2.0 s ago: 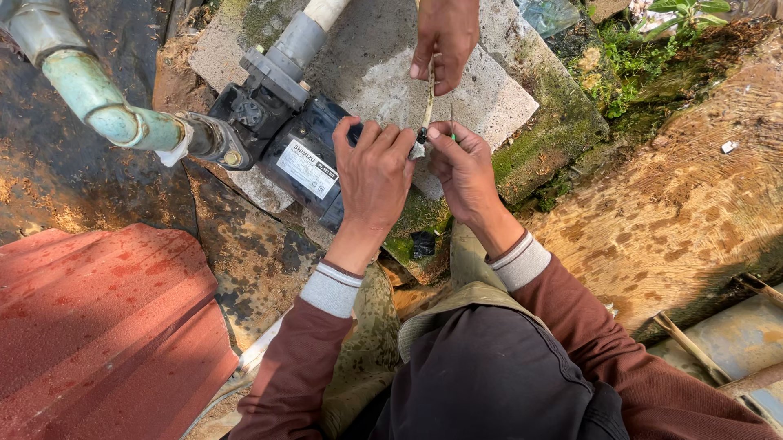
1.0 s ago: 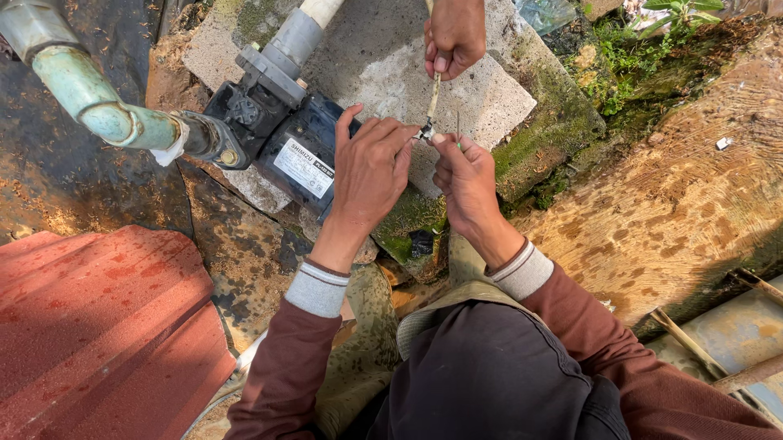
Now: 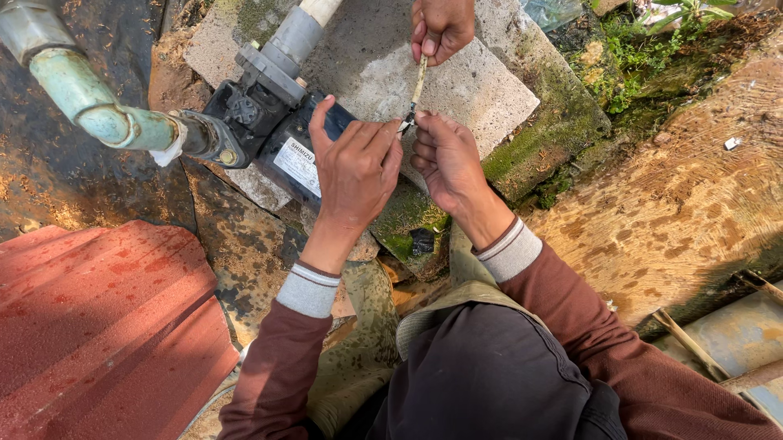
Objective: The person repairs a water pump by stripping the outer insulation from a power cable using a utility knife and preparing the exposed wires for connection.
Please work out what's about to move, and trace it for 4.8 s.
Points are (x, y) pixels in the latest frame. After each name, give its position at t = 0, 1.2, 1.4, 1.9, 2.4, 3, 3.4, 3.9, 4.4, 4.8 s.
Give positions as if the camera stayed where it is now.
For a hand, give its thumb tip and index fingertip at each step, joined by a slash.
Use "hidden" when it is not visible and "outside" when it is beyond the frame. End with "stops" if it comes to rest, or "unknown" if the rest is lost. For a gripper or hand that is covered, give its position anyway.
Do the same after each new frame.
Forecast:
green utility knife: hidden (445, 163) (444, 165) (443, 164) (439, 168) (437, 155) (442, 152) (441, 117) (414, 128) (409, 129)
black power cable with taped end: (406, 123) (420, 139) (419, 142) (418, 142) (415, 144) (412, 123) (413, 123) (390, 119) stops
left hand: (395, 137)/(398, 121) (422, 145)/(419, 146) (418, 147)/(417, 144) (416, 149)/(416, 142) (411, 147)/(412, 143) (424, 131)/(420, 129) (408, 127)/(413, 123) (387, 114)/(382, 114) (386, 124)/(381, 120) (386, 124)/(382, 120)
right hand: (421, 113)/(427, 126) (425, 155)/(427, 161) (424, 157)/(426, 160) (423, 157)/(427, 162) (420, 159)/(427, 168) (419, 145)/(428, 157) (420, 143)/(424, 151) (427, 110)/(421, 116) (401, 125)/(404, 122) (398, 125)/(403, 125)

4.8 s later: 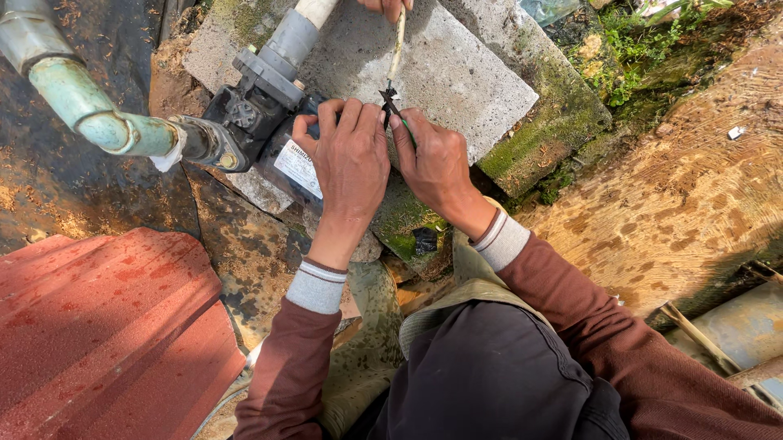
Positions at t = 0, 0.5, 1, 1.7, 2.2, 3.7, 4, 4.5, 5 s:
green utility knife: (405, 123) (405, 127) (406, 126) (406, 123) (412, 131) (421, 124) (423, 127) (450, 153) (415, 124)
black power cable with taped end: (387, 112) (385, 112) (385, 107) (385, 108) (385, 111) (395, 112) (394, 114) (374, 89) (385, 92)
left hand: (381, 118)/(377, 115) (377, 122)/(375, 114) (377, 132)/(377, 128) (380, 140)/(382, 136) (383, 151)/(384, 141) (384, 135)/(383, 118) (385, 129)/(382, 118) (373, 111)/(362, 85) (379, 105)/(371, 93)
right hand: (394, 120)/(398, 120) (393, 128)/(400, 132) (395, 124)/(400, 126) (395, 119)/(397, 121) (405, 133)/(408, 139) (401, 122)/(404, 135) (401, 127)/(399, 133) (420, 157)/(435, 141) (400, 114)/(404, 115)

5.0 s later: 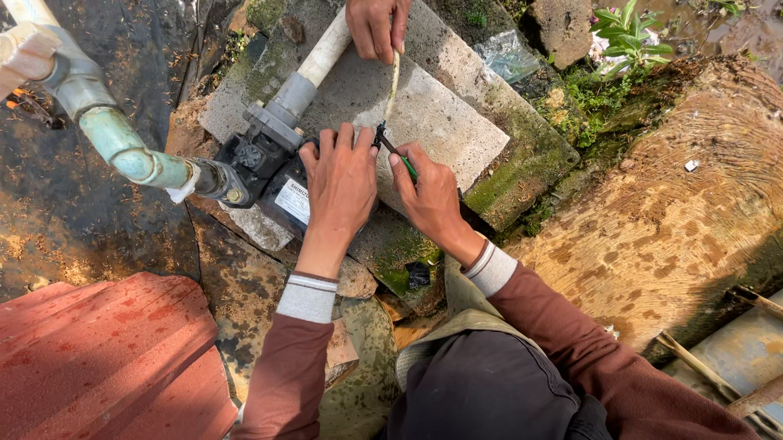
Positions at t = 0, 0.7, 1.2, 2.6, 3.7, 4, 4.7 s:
green utility knife: (405, 164) (401, 167) (400, 163) (395, 178) (391, 174) (389, 173) (385, 181)
right hand: (392, 156)/(395, 157) (389, 159)/(395, 161) (385, 154)/(386, 158) (388, 175)/(395, 172) (381, 165)/(389, 165) (380, 171)/(387, 167) (380, 186)/(387, 178)

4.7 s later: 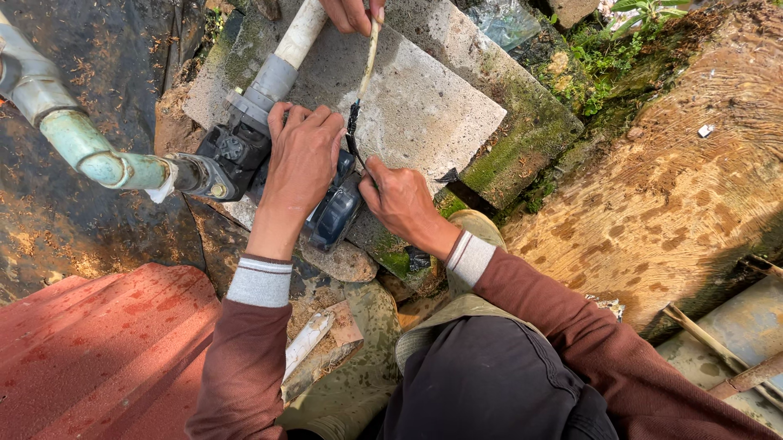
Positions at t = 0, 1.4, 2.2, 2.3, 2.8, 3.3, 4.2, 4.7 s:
green utility knife: (368, 174) (368, 161) (402, 127) (402, 125) (395, 140) (388, 134) (403, 139) (400, 133)
black power cable with taped end: (351, 130) (350, 128) (358, 130) (359, 131) (344, 127) (354, 131) (367, 121) (366, 117)
left hand: (341, 133)/(339, 127) (339, 143)/(337, 138) (350, 125)/(341, 132) (354, 129)/(348, 134) (331, 122)/(335, 116) (339, 127)/(343, 124) (355, 126)/(347, 124) (353, 121)/(351, 131)
right hand: (363, 179)/(370, 170) (361, 160)/(366, 155) (394, 125)/(389, 126) (395, 124)/(389, 127) (371, 129)/(371, 132) (356, 133)/(357, 138) (370, 133)/(367, 137) (363, 118)/(367, 127)

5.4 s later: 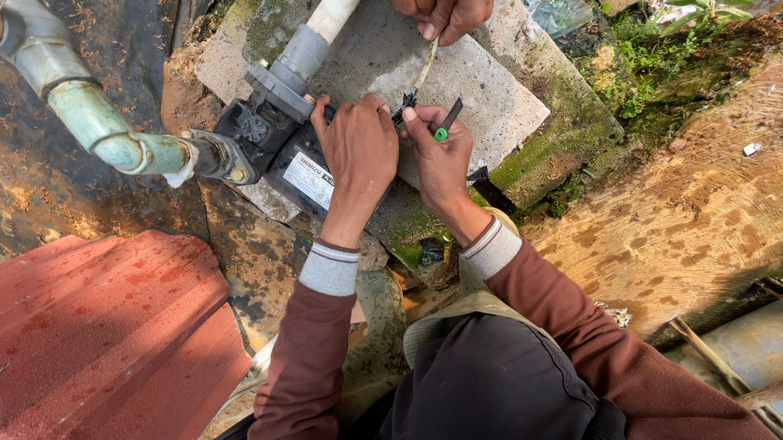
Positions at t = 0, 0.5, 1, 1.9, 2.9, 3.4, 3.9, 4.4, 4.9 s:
green utility knife: (442, 132) (442, 142) (443, 142) (460, 124) (428, 204) (465, 186) (477, 194) (469, 190) (468, 195)
black power cable with taped end: (401, 112) (411, 109) (411, 113) (410, 113) (405, 168) (421, 155) (412, 165) (405, 172) (402, 172)
left hand: (382, 109)/(380, 114) (408, 112)/(402, 103) (408, 103)/(402, 113) (406, 101)/(403, 107) (418, 54)/(423, 76) (427, 166)/(432, 151) (412, 174)/(415, 169) (404, 185)/(408, 181) (394, 179)/(403, 179)
right hand: (407, 114)/(407, 118) (419, 120)/(412, 119) (418, 119)/(411, 122) (421, 110)/(422, 98) (420, 177)/(427, 177) (445, 170)/(448, 163) (438, 175)/(437, 168) (424, 179)/(424, 166) (425, 180)/(426, 172)

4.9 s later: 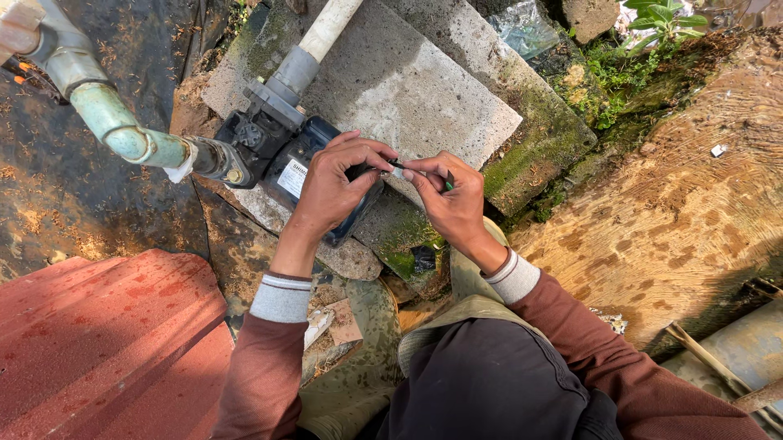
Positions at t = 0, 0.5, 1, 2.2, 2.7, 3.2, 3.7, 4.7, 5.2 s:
green utility knife: (448, 185) (445, 176) (440, 173) (449, 175) (438, 181) (428, 187) (459, 201) (573, 133) (421, 149)
black power cable with taped end: (387, 165) (387, 155) (393, 161) (393, 147) (390, 148) (386, 133) (376, 145) (366, 155) (365, 136)
left hand: (379, 172)/(387, 171) (392, 161)/(391, 153) (391, 168)/(395, 152) (390, 158)/(380, 153) (390, 159)/(382, 150) (383, 145)/(380, 132) (368, 161)/(379, 136) (370, 176)/(373, 144) (363, 139)/(359, 127)
right hand: (408, 173)/(408, 165) (406, 166)/(413, 148) (414, 168)/(420, 178) (453, 164)/(429, 156) (403, 153)/(402, 140) (407, 177)/(406, 172) (449, 181)/(444, 172) (526, 154)/(529, 116) (387, 142)/(384, 139)

